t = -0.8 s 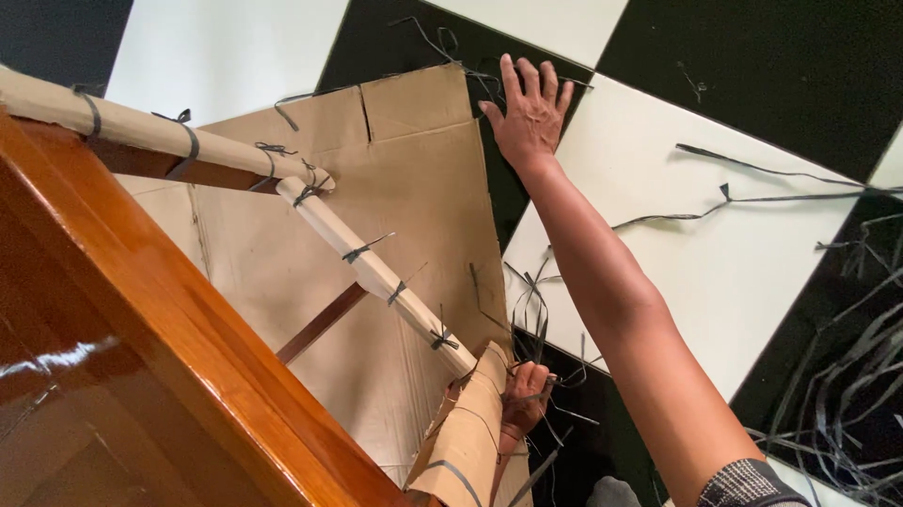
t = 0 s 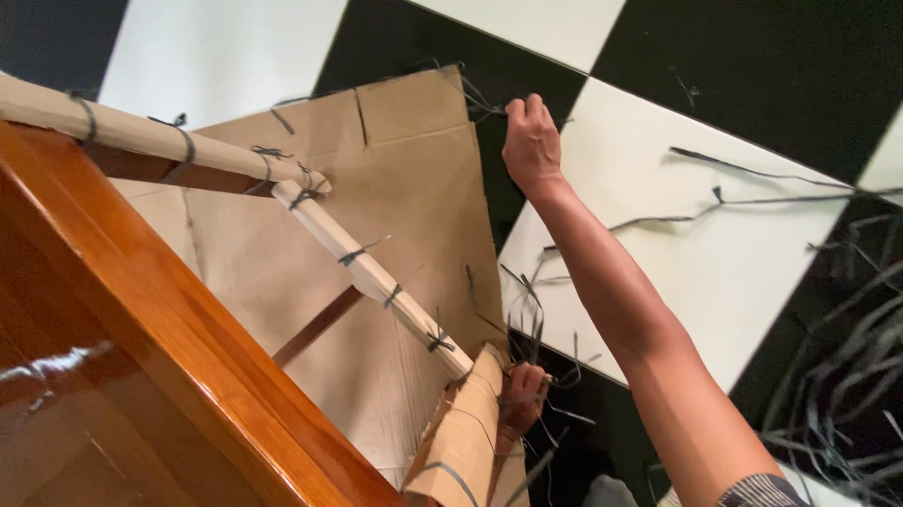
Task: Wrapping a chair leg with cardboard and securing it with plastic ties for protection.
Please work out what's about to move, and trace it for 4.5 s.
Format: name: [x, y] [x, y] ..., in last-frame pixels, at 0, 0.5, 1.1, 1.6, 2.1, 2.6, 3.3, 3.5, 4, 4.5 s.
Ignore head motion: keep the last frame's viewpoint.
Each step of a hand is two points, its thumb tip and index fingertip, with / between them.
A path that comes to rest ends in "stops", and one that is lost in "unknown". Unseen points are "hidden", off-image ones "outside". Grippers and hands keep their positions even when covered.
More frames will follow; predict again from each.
bunch of short black plastic ties: [531, 342] [524, 334] [551, 381] [524, 436] [547, 482] [554, 485] [588, 467] [593, 482] outside outside
thin black plastic tie: [487, 106] [534, 219] [574, 347] [569, 408] [582, 441] [577, 466] [537, 490] [524, 498] outside [449, 482]
left hand: [536, 358]/[526, 368] [548, 367]/[537, 370] [549, 393]/[567, 403] [525, 428]/[544, 430] [548, 461]/[568, 465] [562, 464]/[579, 474] [559, 447]/[525, 425] [544, 465]/[498, 447] outside outside
right hand: [521, 124]/[514, 116] [566, 267]/[556, 260] [585, 430]/[579, 418] [576, 475]/[573, 461] [602, 479]/[589, 453] [599, 474]/[592, 462] outside outside outside [487, 476]/[496, 424]

